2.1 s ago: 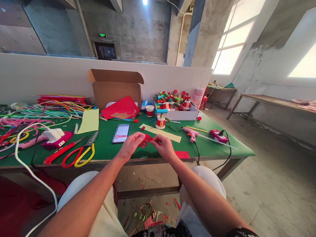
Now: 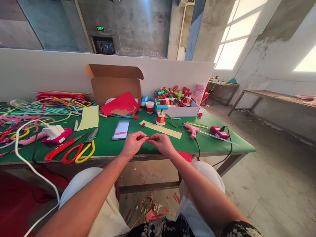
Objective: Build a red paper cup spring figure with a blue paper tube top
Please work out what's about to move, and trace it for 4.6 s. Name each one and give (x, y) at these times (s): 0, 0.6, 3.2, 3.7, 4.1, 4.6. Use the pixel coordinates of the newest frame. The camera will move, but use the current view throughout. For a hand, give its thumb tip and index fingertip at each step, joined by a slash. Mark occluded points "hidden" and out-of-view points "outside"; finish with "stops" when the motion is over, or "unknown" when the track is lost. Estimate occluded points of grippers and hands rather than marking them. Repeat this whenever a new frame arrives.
red and yellow handled scissors: (85, 145) (85, 145) (94, 145) (162, 152) (146, 138) (144, 138)
long red paper strip: (150, 140) (150, 125) (210, 138) (205, 142) (189, 136) (182, 133)
left hand: (151, 137)/(148, 139) (144, 130)/(141, 131) (122, 144)/(118, 140) (161, 153)/(164, 144) (159, 141)/(154, 131) (158, 140)/(150, 131)
right hand: (148, 140)/(149, 143) (149, 135)/(149, 137) (181, 133)/(181, 134) (182, 129)/(184, 132) (162, 141)/(166, 142) (162, 138)/(162, 139)

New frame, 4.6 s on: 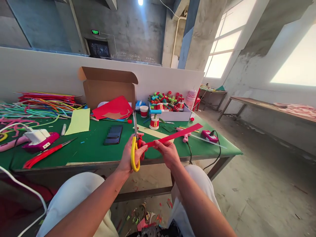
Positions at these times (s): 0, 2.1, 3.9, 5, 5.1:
red and yellow handled scissors: (137, 142) hidden (100, 115) (139, 146) (139, 145)
long red paper strip: (174, 136) (148, 136) (94, 110) (94, 114) (94, 114)
small red paper piece: hidden hidden (168, 138) (149, 150) (150, 149)
right hand: (155, 142)/(154, 143) (160, 144)/(162, 139) (168, 138)/(168, 137) (148, 149)/(150, 151) (151, 146)/(151, 150)

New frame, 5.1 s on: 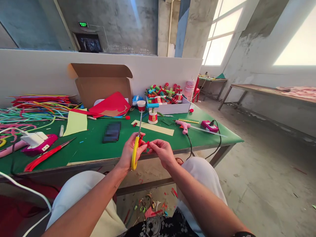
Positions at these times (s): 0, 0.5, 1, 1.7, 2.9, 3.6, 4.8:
red and yellow handled scissors: (138, 140) (137, 140) (140, 144) (148, 154) (147, 154) stops
small red paper piece: (149, 144) (148, 143) (160, 134) (163, 133) stops
left hand: (151, 144)/(144, 136) (150, 142)/(143, 135) (146, 146)/(146, 138) (146, 156)/(149, 150) (145, 159)/(148, 155) (144, 159)/(147, 155) (145, 158)/(146, 158)
right hand: (149, 141)/(150, 145) (147, 143)/(150, 147) (161, 133)/(161, 135) (163, 134)/(165, 136) (161, 137)/(161, 137) (163, 136)/(163, 137) (164, 137)/(164, 138)

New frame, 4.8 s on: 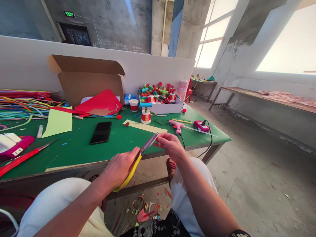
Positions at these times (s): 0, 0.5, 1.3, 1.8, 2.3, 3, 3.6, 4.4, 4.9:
left hand: (137, 159)/(138, 159) (133, 161)/(136, 160) (133, 161)/(137, 159) (134, 162)/(136, 160) (134, 162)/(136, 161) (133, 162)/(136, 161) (133, 162)/(135, 161) (132, 162)/(135, 161) (131, 164)/(134, 163)

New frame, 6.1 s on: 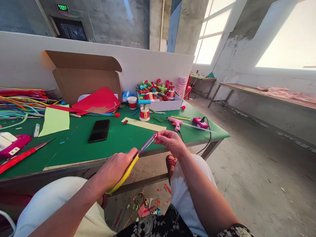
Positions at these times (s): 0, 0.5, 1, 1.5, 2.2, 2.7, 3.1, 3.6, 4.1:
red and yellow handled scissors: (135, 157) (122, 138) (124, 136) (125, 136) (122, 133) (127, 139) (128, 137) (122, 136) (122, 135)
small red paper piece: (155, 136) (151, 135) (137, 138) (137, 141) (149, 100) (149, 101) (149, 110) (143, 133) (143, 134)
left hand: (133, 161)/(134, 162) (136, 141)/(132, 134) (138, 136)/(132, 128) (141, 140)/(136, 131) (135, 134)/(130, 128) (139, 143)/(138, 135) (137, 141)/(136, 135) (134, 136)/(132, 131) (135, 137)/(133, 131)
right hand: (156, 135)/(157, 136) (152, 135)/(154, 137) (138, 138)/(140, 140) (136, 141)/(139, 142) (147, 100)/(151, 101) (148, 101)/(151, 101) (147, 108)/(151, 109) (143, 133)/(145, 132) (143, 132)/(145, 131)

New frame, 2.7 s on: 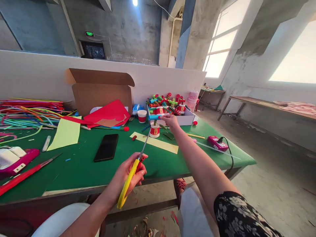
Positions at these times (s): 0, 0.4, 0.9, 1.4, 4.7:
red and yellow handled scissors: (136, 165) (137, 162) (130, 160) (131, 159) (88, 113)
long red paper strip: (78, 120) (78, 120) (78, 120) (78, 120) (88, 123)
small red paper piece: (159, 117) (160, 128) (155, 158) (154, 159) hidden
left hand: (149, 171)/(148, 159) (147, 169)/(145, 158) (144, 162)/(142, 154) (145, 164)/(142, 154) (89, 116)/(87, 109)
right hand: (158, 117)/(161, 118) (158, 125)/(163, 127) (155, 159)/(156, 156) (155, 158)/(156, 155) unknown

